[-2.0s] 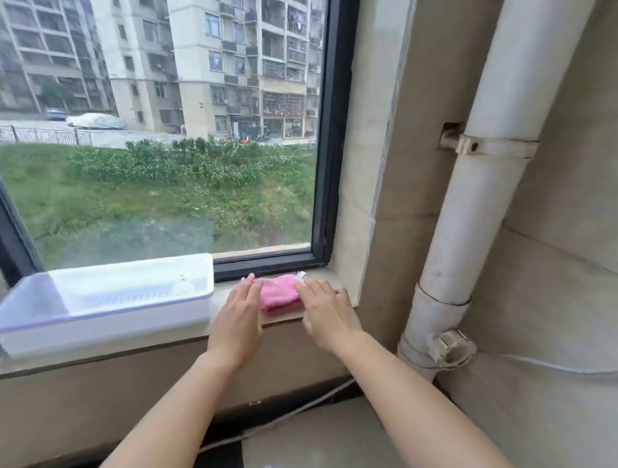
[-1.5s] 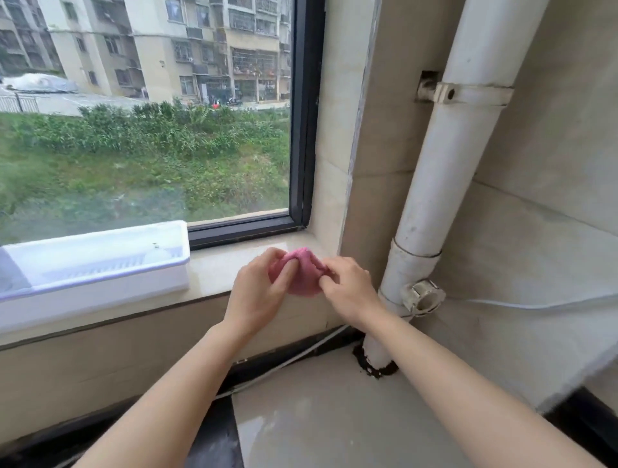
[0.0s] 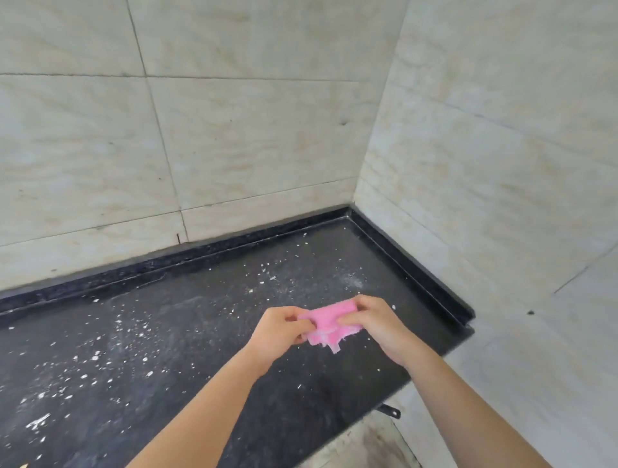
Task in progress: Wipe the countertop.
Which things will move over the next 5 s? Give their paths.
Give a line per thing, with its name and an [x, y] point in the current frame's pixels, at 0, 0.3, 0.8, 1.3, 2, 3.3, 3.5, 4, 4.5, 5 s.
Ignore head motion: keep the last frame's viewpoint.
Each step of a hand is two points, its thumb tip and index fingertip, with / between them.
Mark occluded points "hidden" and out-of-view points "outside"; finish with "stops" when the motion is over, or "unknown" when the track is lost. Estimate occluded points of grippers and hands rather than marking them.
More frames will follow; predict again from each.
pink rag: [331, 322] [348, 280] [371, 243] [350, 237] [341, 219] [298, 231] [268, 239] [246, 262] [245, 269] [323, 235]
left hand: [311, 333]/[319, 327] [346, 296]/[347, 291] [274, 290]/[260, 282] [254, 294]/[233, 292] [256, 292]/[232, 291] [255, 285]/[232, 283] [255, 285]/[232, 283] [238, 314]/[214, 314] [233, 323]/[205, 326] [230, 328]/[206, 325]
right hand: [340, 324]/[340, 318] [347, 276]/[341, 281] [371, 239]/[375, 243] [355, 242]/[348, 233] [344, 226]/[345, 218] [304, 233]/[305, 233] [272, 241]/[271, 241] [257, 261]/[240, 258] [257, 269]/[239, 265] [330, 241]/[325, 234]

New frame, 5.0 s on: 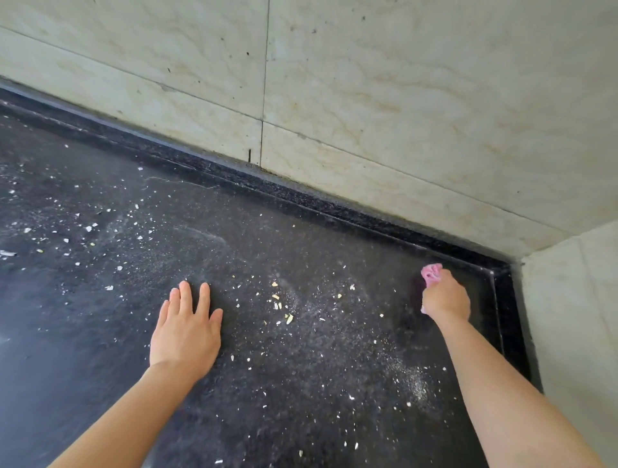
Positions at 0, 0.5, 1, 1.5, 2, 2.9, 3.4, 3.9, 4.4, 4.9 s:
pink rag: [432, 275] [313, 290] [323, 312] [489, 376] [341, 364] [406, 396] [482, 442] [401, 441] outside outside
left hand: [215, 307]/[200, 279] [212, 311]/[200, 281] [213, 312]/[201, 281] [223, 369]/[200, 335] [225, 365]/[200, 332] [232, 379]/[209, 342] [243, 393]/[219, 357] [242, 394]/[219, 356] [243, 394]/[220, 356] [232, 398]/[220, 353]
right hand: [435, 293]/[436, 276] [320, 288]/[307, 278] [331, 334]/[328, 301] [498, 388]/[499, 380] [351, 372]/[341, 342] [416, 411]/[416, 383] [491, 462]/[487, 436] outside/[402, 423] outside outside

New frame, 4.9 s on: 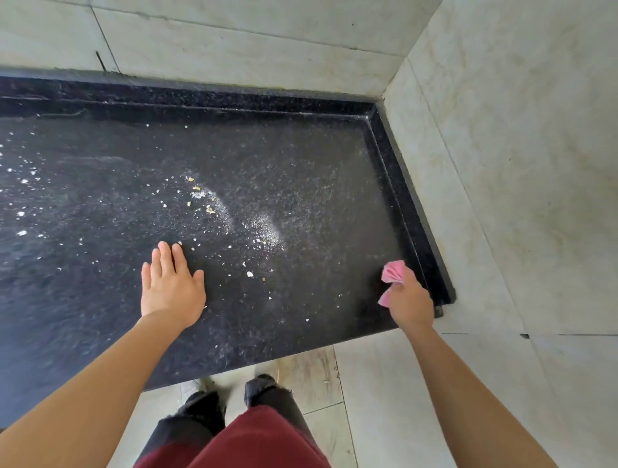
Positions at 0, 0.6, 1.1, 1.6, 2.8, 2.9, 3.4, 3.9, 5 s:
pink rag: [392, 277] [240, 294] [202, 309] [330, 230] [188, 232] [173, 241] [231, 181] [220, 155] [171, 121]
left hand: [195, 269]/[169, 245] [132, 286]/[108, 259] [123, 285]/[101, 258] [123, 286]/[99, 260] [124, 283]/[98, 256] [124, 283]/[97, 255] [123, 284]/[94, 257] [51, 266]/outside [40, 259]/outside
right hand: [398, 291]/[398, 271] [253, 308]/[241, 274] [211, 331]/[205, 300] [334, 243]/[333, 226] [201, 242]/[191, 223] [187, 243]/[170, 238] [243, 188]/[233, 181] [232, 158]/[222, 158] [186, 123]/[172, 126]

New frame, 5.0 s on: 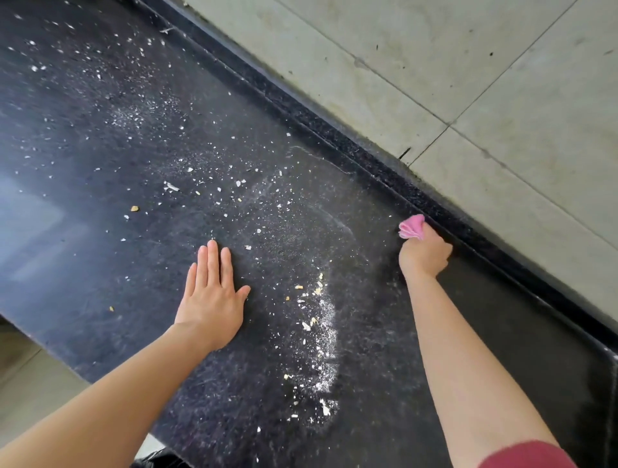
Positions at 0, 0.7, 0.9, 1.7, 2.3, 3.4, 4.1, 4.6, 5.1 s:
pink rag: [412, 228] [374, 199] [362, 206] [432, 253] [330, 288] [382, 431] [355, 440] [225, 342] outside
left hand: [242, 279]/[216, 246] [242, 280]/[217, 246] [243, 279]/[218, 245] [242, 279]/[215, 247] [210, 286]/[208, 244] [197, 290]/[195, 248] stops
right hand: [426, 240]/[409, 230] [393, 209]/[375, 211] [377, 212]/[365, 216] [444, 271]/[423, 257] [338, 305]/[316, 293] [378, 462]/[370, 435] outside/[342, 446] [225, 362]/[227, 335] outside

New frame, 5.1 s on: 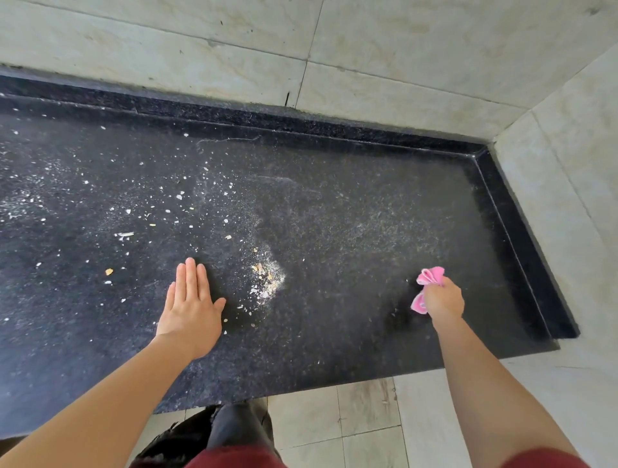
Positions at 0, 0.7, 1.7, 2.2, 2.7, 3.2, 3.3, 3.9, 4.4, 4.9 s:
pink rag: [428, 283] [277, 226] [242, 194] [277, 157] [195, 201] [272, 129] [233, 135] [148, 190] [149, 149] [95, 192]
left hand: [219, 293]/[192, 264] [163, 292]/[132, 264] [131, 285]/[88, 261] [96, 241]/[39, 225] [95, 239]/[39, 226] [93, 236]/[37, 224] [92, 235]/[35, 223] [91, 233]/[33, 222] [89, 235]/[26, 223] [91, 233]/[28, 223]
right hand: [432, 295]/[427, 289] [290, 235]/[276, 236] [255, 204]/[248, 193] [289, 161]/[279, 158] [209, 203]/[187, 204] [274, 140]/[280, 133] [242, 142]/[237, 141] [164, 189]/[150, 203] [163, 145]/[164, 156] [113, 190]/[90, 196]

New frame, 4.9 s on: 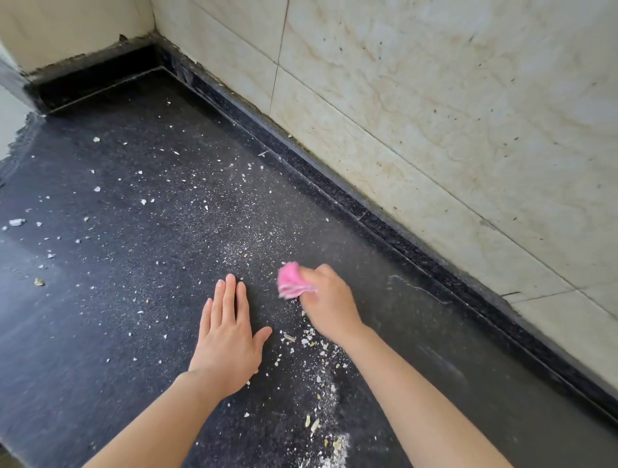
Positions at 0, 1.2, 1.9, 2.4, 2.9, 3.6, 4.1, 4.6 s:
pink rag: [293, 281] [367, 338] [421, 447] outside outside outside outside [243, 438]
left hand: [266, 318]/[233, 279] [188, 374]/[166, 330] [188, 422]/[170, 367] [192, 420]/[175, 367] [194, 418]/[175, 363] [192, 425]/[178, 369] [126, 394]/[131, 339] [88, 362]/[121, 328]
right hand: [307, 288]/[287, 283] [383, 365]/[370, 328] outside/[430, 432] outside outside/[330, 455] outside outside outside/[238, 423]

